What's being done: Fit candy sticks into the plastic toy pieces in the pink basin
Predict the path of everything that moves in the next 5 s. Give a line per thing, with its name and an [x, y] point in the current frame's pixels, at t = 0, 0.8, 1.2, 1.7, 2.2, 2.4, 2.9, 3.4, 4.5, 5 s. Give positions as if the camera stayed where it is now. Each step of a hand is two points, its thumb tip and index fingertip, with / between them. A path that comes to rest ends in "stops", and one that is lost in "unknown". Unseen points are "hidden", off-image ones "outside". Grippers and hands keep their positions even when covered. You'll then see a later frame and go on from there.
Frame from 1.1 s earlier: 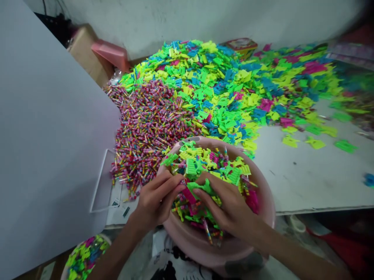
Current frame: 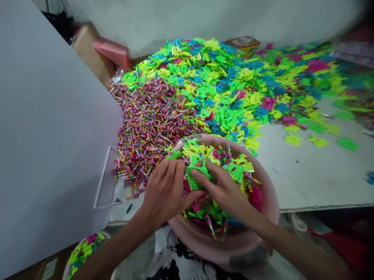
green plastic toy piece: [198, 176] [196, 159] [196, 159] [196, 159] [196, 159] [196, 159] hidden hidden hidden hidden
green plastic toy piece: hidden hidden hidden [232, 117] [221, 120] [213, 125] [196, 140] [200, 148] [205, 154] [207, 155]
striped candy stick: hidden hidden hidden hidden hidden hidden [159, 128] [175, 146] [191, 154] [186, 159]
left hand: [206, 190]/[186, 163] [176, 154]/[178, 149] [160, 150]/[160, 150] [157, 135]/[155, 143] [155, 128]/[155, 131] [155, 127]/[155, 128] [165, 124]/[165, 123] [186, 146]/[187, 142] [188, 158]/[196, 153] [189, 162]/[194, 157]
right hand: [191, 169]/[194, 176] [223, 153]/[217, 153] [229, 128]/[232, 125] [229, 116]/[232, 113] [223, 115]/[224, 116] [216, 124]/[215, 118] [200, 133]/[200, 128] [198, 145]/[198, 144] [205, 158]/[199, 153] [202, 150]/[203, 150]

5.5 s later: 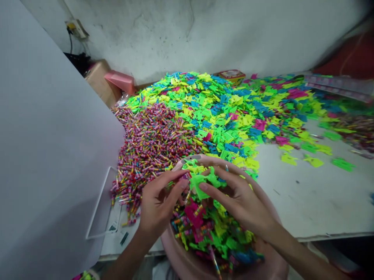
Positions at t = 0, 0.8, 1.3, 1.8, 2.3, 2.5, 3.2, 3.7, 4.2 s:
blue plastic toy piece: hidden hidden hidden hidden [212, 139] [204, 155] [209, 183] [210, 187] [208, 191]
striped candy stick: hidden hidden hidden hidden hidden [176, 158] [184, 175] [182, 182] [183, 189]
left hand: [185, 181]/[189, 174] [196, 195]/[187, 173] [204, 198]/[194, 187] [164, 166]/[164, 163] [152, 151]/[157, 156] [172, 154]/[172, 159] [190, 176]/[195, 170] [190, 183]/[192, 175] [190, 190]/[196, 184]
right hand: [199, 183]/[198, 175] [194, 178]/[196, 180] [197, 177]/[196, 177] [220, 142]/[219, 143] [219, 131]/[215, 134] [207, 151]/[204, 144] [204, 178]/[201, 175] [204, 182]/[200, 180] [203, 185]/[204, 189]

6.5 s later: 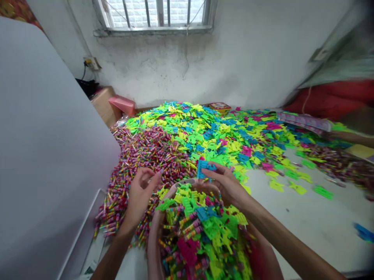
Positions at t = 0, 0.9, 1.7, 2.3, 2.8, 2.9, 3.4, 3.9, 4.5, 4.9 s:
blue plastic toy piece: [205, 170] [195, 200] [199, 213] [194, 216] [195, 219] [195, 216] [197, 212] stops
green plastic toy piece: hidden hidden hidden hidden hidden hidden hidden [223, 171] [194, 204] [195, 210]
striped candy stick: [155, 176] [175, 197] [177, 204] [179, 208] hidden hidden hidden hidden hidden hidden
striped candy stick: hidden hidden hidden hidden hidden hidden hidden hidden [179, 194] [175, 202]
left hand: [159, 174]/[156, 176] [179, 201]/[181, 194] [183, 207]/[182, 204] [182, 218]/[185, 206] [198, 234]/[182, 210] [197, 231]/[183, 211] [147, 189]/[149, 183] [153, 184]/[150, 185] [182, 195]/[185, 191] [181, 201]/[183, 200]
right hand: [200, 169]/[200, 168] [197, 191]/[189, 189] [193, 210]/[193, 215] [189, 211]/[195, 222] [189, 210]/[195, 220] [189, 209]/[192, 218] [224, 171]/[223, 176] [220, 167]/[222, 170] [194, 200]/[191, 191] [191, 208]/[191, 206]

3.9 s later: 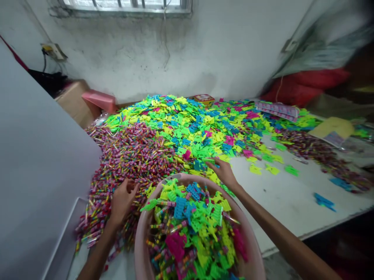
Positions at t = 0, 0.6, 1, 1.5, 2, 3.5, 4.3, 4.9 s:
green plastic toy piece: [209, 163] [180, 201] [180, 207] [181, 214] [180, 220] [182, 206] [193, 212] [193, 212]
striped candy stick: hidden [160, 195] [157, 203] [158, 206] [159, 215] [166, 214] hidden hidden
left hand: [139, 183]/[136, 185] [163, 196]/[168, 189] [162, 203]/[166, 200] [165, 210]/[165, 207] [159, 219]/[164, 211] [168, 219]/[172, 212] [147, 192]/[154, 189] [138, 186]/[138, 186]
right hand: [205, 160]/[208, 162] [177, 198]/[176, 188] [174, 207]/[175, 204] [171, 212]/[172, 212] [169, 216]/[173, 217] [181, 213]/[179, 214] [195, 180]/[193, 183] [198, 160]/[199, 156]

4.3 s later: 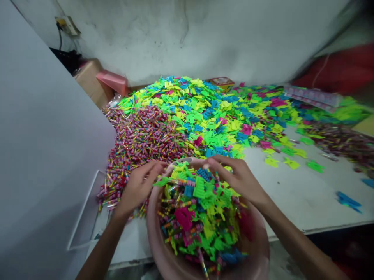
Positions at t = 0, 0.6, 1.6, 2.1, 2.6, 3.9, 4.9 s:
blue plastic toy piece: hidden hidden [198, 180] [196, 179] [197, 183] [207, 180] [207, 180]
striped candy stick: hidden hidden [173, 174] [178, 180] [186, 183] hidden hidden
left hand: [159, 169]/[166, 167] [150, 164]/[149, 164] [176, 174]/[177, 171] [180, 185]/[182, 178] [181, 190]/[191, 183] [156, 175]/[155, 175] [180, 172]/[178, 169]
right hand: [208, 161]/[205, 165] [210, 145]/[211, 142] [201, 172]/[189, 163] [198, 179]/[192, 171] [198, 189]/[194, 186] [207, 149]/[208, 146] [193, 171]/[192, 167]

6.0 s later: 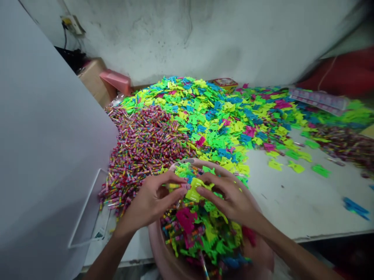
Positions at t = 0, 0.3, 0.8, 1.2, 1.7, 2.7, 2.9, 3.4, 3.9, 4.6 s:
yellow plastic toy piece: hidden hidden hidden [224, 149] [196, 180] [199, 194] [199, 194] [199, 198] [197, 195] [205, 195]
striped candy stick: hidden hidden hidden hidden [172, 178] [185, 182] [186, 182] [182, 190] [180, 197] hidden
left hand: [188, 193]/[188, 186] [148, 165]/[154, 165] [154, 173]/[154, 172] [150, 169]/[150, 167] [173, 180]/[173, 181] [184, 182]/[188, 192] [185, 184]/[192, 184] [181, 189]/[188, 189] [194, 200]/[186, 184] [205, 214]/[193, 189]
right hand: [197, 190]/[192, 187] [215, 151]/[211, 155] [206, 154]/[205, 151] [216, 149]/[216, 149] [197, 179]/[203, 193] [196, 186]/[188, 184] [196, 188]/[187, 182] [190, 189]/[189, 190] [191, 184]/[184, 180] [205, 184]/[203, 190]

